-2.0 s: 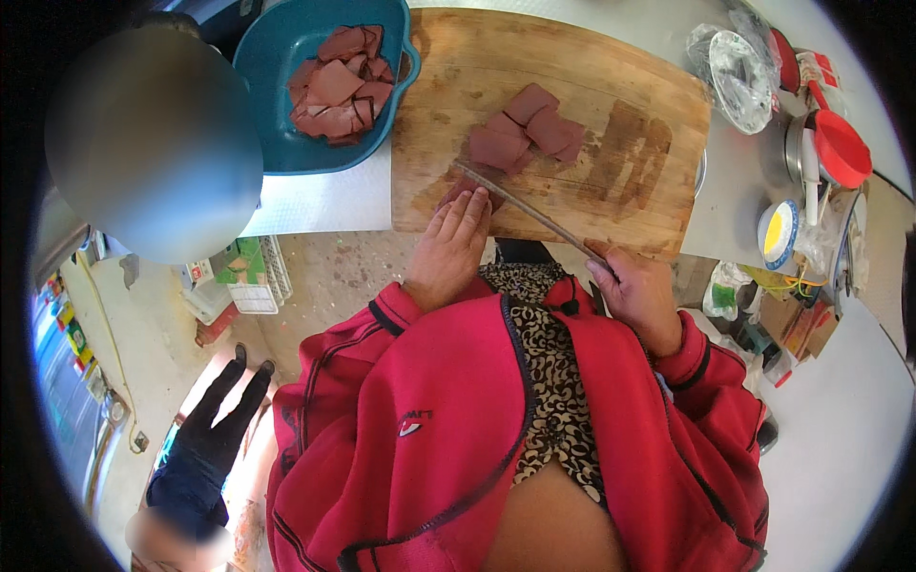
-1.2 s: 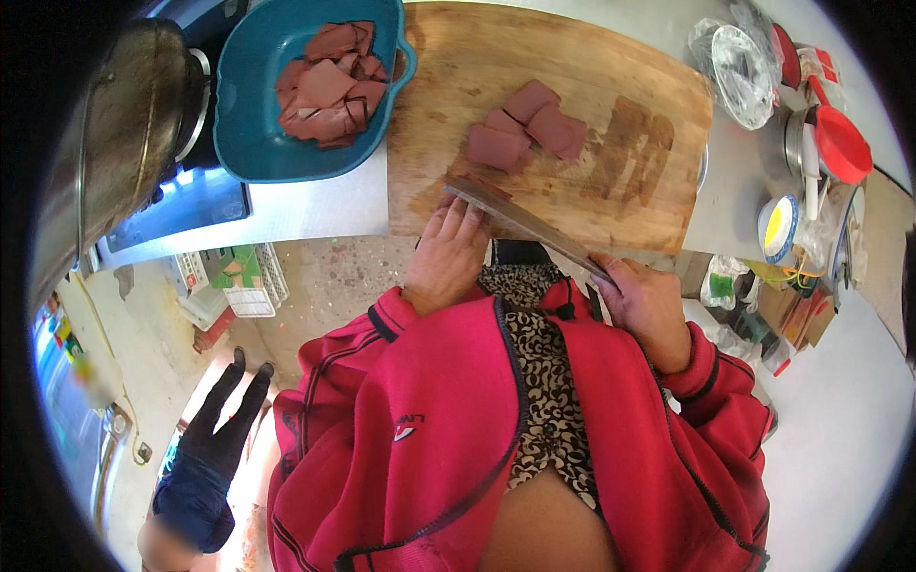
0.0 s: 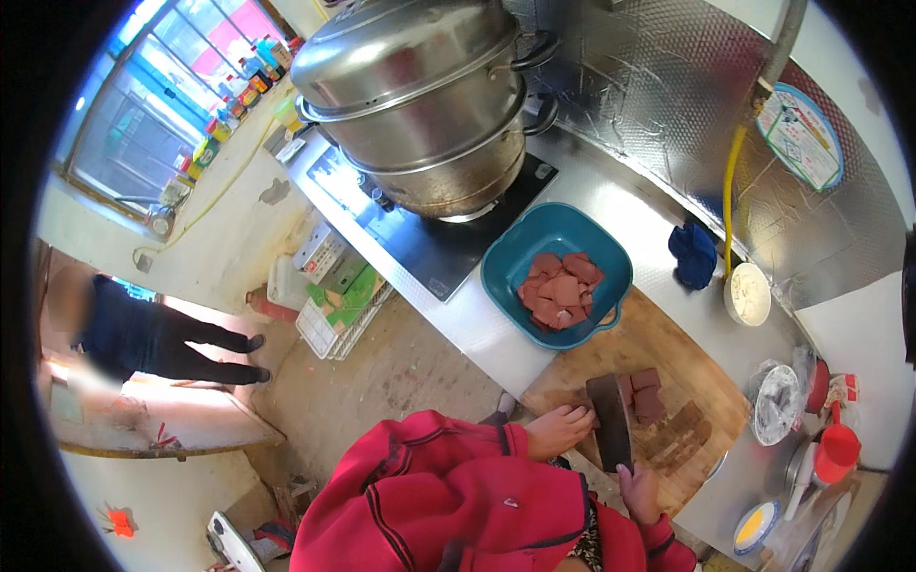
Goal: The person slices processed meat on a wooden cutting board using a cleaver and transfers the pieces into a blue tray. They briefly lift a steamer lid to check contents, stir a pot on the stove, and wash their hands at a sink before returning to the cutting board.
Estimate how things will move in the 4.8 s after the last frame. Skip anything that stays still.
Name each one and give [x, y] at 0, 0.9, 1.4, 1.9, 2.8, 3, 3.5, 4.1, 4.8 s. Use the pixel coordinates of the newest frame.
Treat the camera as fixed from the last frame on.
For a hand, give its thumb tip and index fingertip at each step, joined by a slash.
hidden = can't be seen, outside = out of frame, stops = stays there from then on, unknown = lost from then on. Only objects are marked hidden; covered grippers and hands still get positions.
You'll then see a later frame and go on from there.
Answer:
steel cleaver with wooden handle: [611, 423] [612, 428] [606, 438] [603, 428] [602, 431] [601, 431] [598, 418] [627, 422] [664, 439]
left hand: [572, 438]/[586, 423] [561, 437]/[583, 420] [565, 437]/[584, 419] [564, 438]/[581, 422] [562, 437]/[582, 420] [563, 439]/[580, 422] [564, 440]/[579, 425] [423, 269]/[419, 263] [382, 189]/[377, 189]
right hand: [620, 469]/[627, 477] [622, 477]/[630, 482] [621, 490]/[629, 488] [618, 477]/[627, 482] [617, 480]/[626, 485] [615, 480]/[625, 483] [608, 461]/[612, 467] [632, 467]/[643, 475] [646, 481]/[649, 489]

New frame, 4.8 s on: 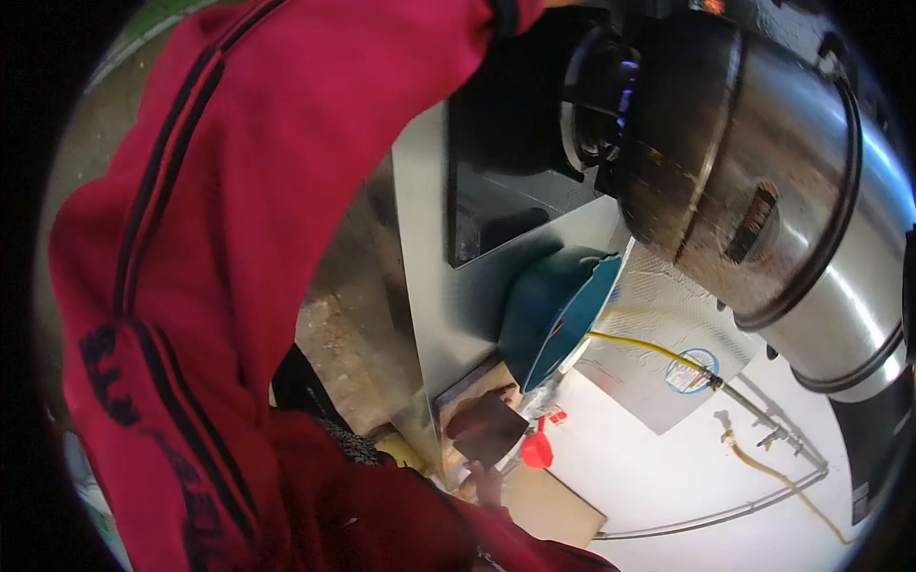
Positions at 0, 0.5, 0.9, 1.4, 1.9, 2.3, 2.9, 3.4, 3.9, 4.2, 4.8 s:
steel cleaver with wooden handle: [490, 432] [493, 436] [495, 438] [489, 435] [475, 416] [466, 407] [464, 415] [455, 429] [478, 423] [484, 434] [476, 448]
left hand: outside outside outside outside [407, 228]/[423, 191] [438, 363]/[443, 343] outside [478, 92]/[485, 53] [449, 452]/[469, 443] [446, 438]/[466, 425] [439, 434]/[455, 419]
right hand: [475, 463]/[469, 465] [474, 468]/[467, 471] [473, 470]/[467, 473] [472, 468]/[464, 470] [462, 455]/[456, 459] [457, 446]/[448, 453] [454, 452]/[449, 452] [452, 453]/[454, 450] [466, 463]/[458, 465] [472, 470]/[469, 471] [475, 482]/[474, 477]

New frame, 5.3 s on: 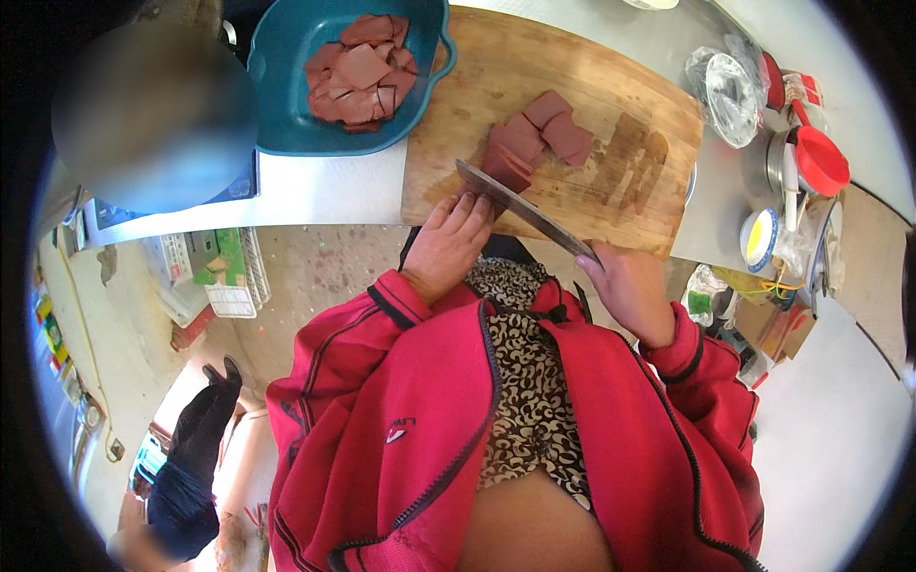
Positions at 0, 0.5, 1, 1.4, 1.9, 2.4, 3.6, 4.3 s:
steel cleaver with wooden handle: [524, 209] [502, 198] [517, 212] [512, 208] [502, 188] [512, 219] [503, 215] [523, 180]
right hand: [579, 263]/[596, 262] [550, 246]/[566, 247] [571, 266]/[590, 264] [563, 263]/[582, 259] [545, 245]/[563, 246] [566, 272]/[589, 272] [559, 267]/[580, 264] [581, 243]/[601, 243]

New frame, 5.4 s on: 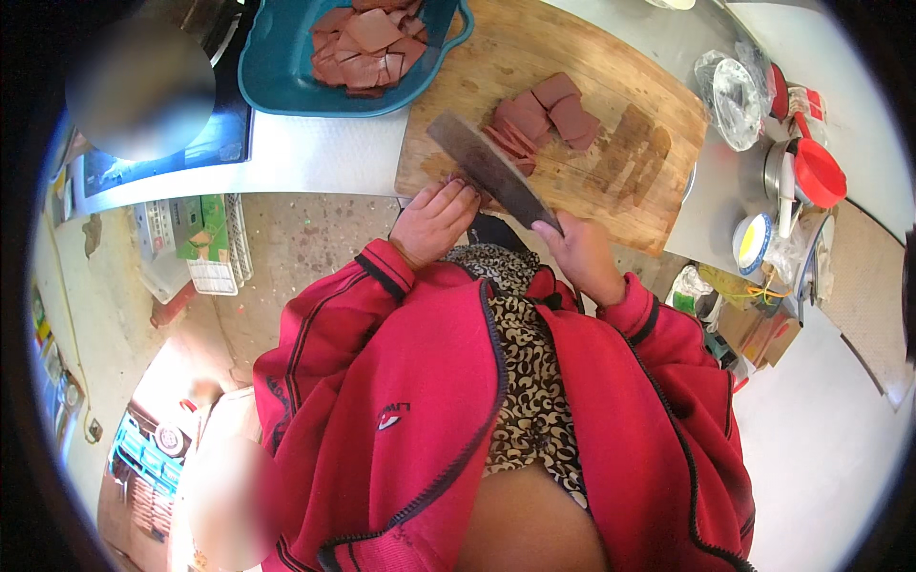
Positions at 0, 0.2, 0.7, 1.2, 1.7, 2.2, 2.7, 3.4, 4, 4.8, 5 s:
steel cleaver with wooden handle: [492, 172] [497, 176] [497, 199] [469, 181] [491, 174] [498, 200] [487, 193] [467, 182] [504, 139] [547, 148] [479, 131]
block of reddish-brown meat: [464, 187] [464, 190] [462, 189] [460, 191] [458, 191] [456, 190] [449, 187] [449, 184] [464, 167] hidden hidden
single reddish-brown meat slice: hidden hidden hidden hidden hidden hidden hidden hidden hidden [500, 154] [443, 140]
left hand: [457, 223]/[477, 198] [455, 222]/[477, 198] [455, 223]/[474, 200] [455, 224]/[472, 200] [452, 220]/[473, 198] [450, 220]/[464, 199] [449, 217]/[464, 197] [448, 218]/[461, 197] [460, 192]/[476, 170] [487, 198]/[504, 142] [439, 171]/[451, 121]
right hand: [533, 228]/[551, 228] [548, 235]/[569, 237] [554, 258]/[569, 248] [517, 236]/[538, 235] [542, 234]/[560, 231] [550, 254]/[570, 252] [538, 249]/[555, 247] [517, 236]/[535, 235] [544, 204]/[555, 210] [625, 165]/[610, 137] [593, 136]/[568, 104]

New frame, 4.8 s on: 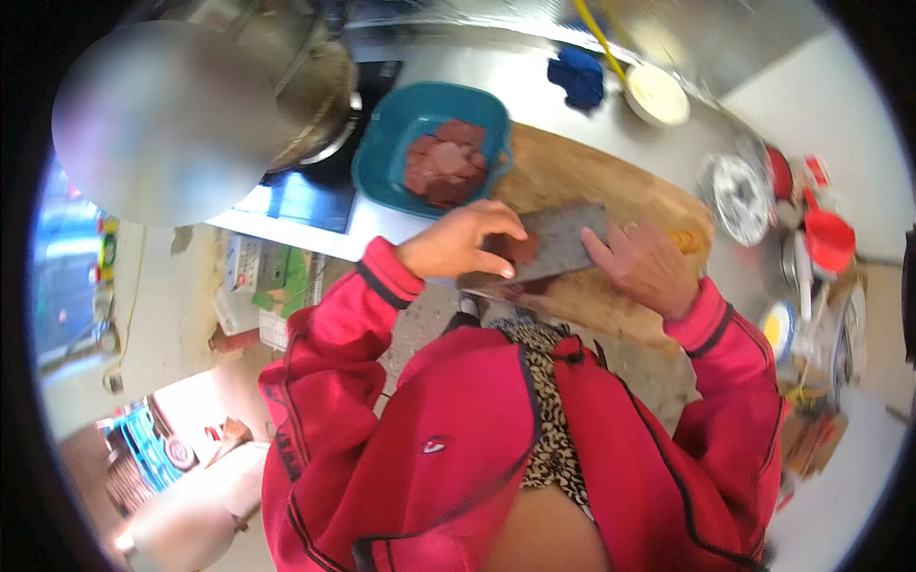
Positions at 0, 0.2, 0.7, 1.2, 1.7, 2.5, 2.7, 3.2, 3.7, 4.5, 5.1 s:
steel cleaver with wooden handle: [551, 245] [506, 232] [464, 214] [621, 239] [588, 326] [534, 308] [530, 308] [545, 270] [481, 174] [571, 219] [614, 300]
single reddish-brown meat slice: [518, 247] [484, 237] [434, 187] [433, 158] hidden hidden hidden hidden hidden hidden hidden
thick pile of meat slices: [537, 269] [537, 269] [537, 269] [537, 269] [525, 267] [527, 266] [528, 272] [539, 227] [449, 150] [438, 180] hidden
left hand: [508, 277]/[522, 240] [480, 257]/[490, 225] [424, 183]/[436, 171] [436, 162]/[440, 149] [496, 281]/[523, 226] [505, 282]/[540, 235] [506, 292]/[540, 243] [509, 255]/[530, 184] [439, 184]/[430, 140] [430, 187]/[433, 163] [570, 220]/[575, 195]
right hand: [608, 254]/[594, 234] [580, 233]/[561, 211] [541, 210]/[520, 189] [640, 304]/[647, 299] [590, 369]/[587, 381] [522, 344]/[518, 356] [517, 344]/[513, 354] [535, 318]/[533, 331] [486, 217]/[488, 232] [569, 279]/[566, 290] [603, 339]/[599, 347]

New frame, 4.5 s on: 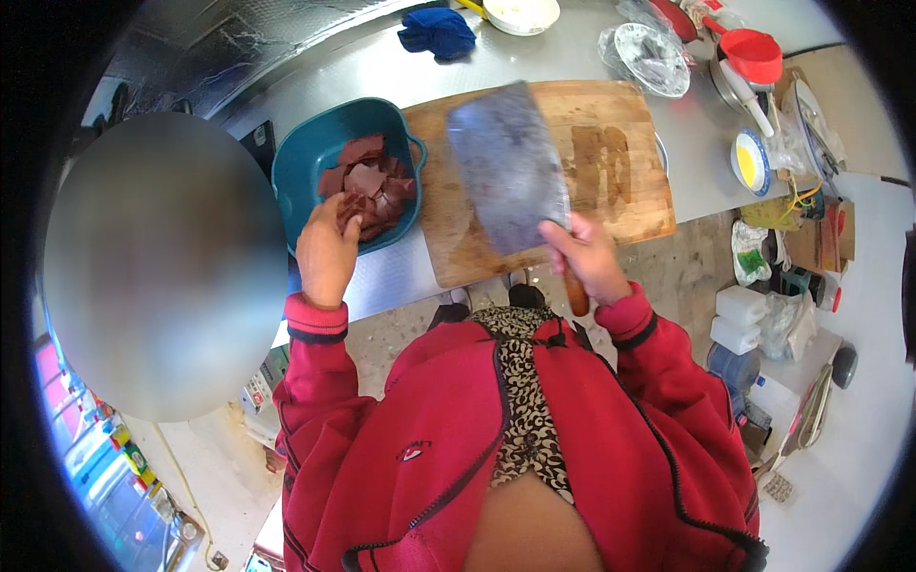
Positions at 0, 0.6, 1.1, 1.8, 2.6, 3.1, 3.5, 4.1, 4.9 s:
steel cleaver with wooden handle: [511, 169] [590, 214] [556, 202] [467, 149] [473, 122] [575, 228] [542, 224] [490, 188] [454, 169]
fanned bunch of meat slices: [524, 166] [522, 166] [521, 167] [422, 132] [366, 158] hidden hidden hidden hidden
small stack of meat slices: [503, 193] [503, 193] [503, 193] [503, 193] [503, 193] [502, 191] [502, 194] [437, 166] [358, 172]
left hand: [362, 222]/[350, 198] [507, 167]/[498, 141] [506, 179]/[493, 142] [413, 145]/[396, 109] [350, 172]/[344, 155] [490, 221]/[479, 172] [492, 221]/[482, 168] [465, 188]/[410, 137] [364, 193]/[342, 167]
right hand: [543, 227]/[546, 237] [602, 255]/[603, 264] [569, 239]/[571, 246] [508, 191]/[516, 200] [517, 170]/[528, 186] [590, 271]/[596, 277] [556, 265]/[559, 271] [519, 242]/[528, 252] [495, 221]/[504, 233]

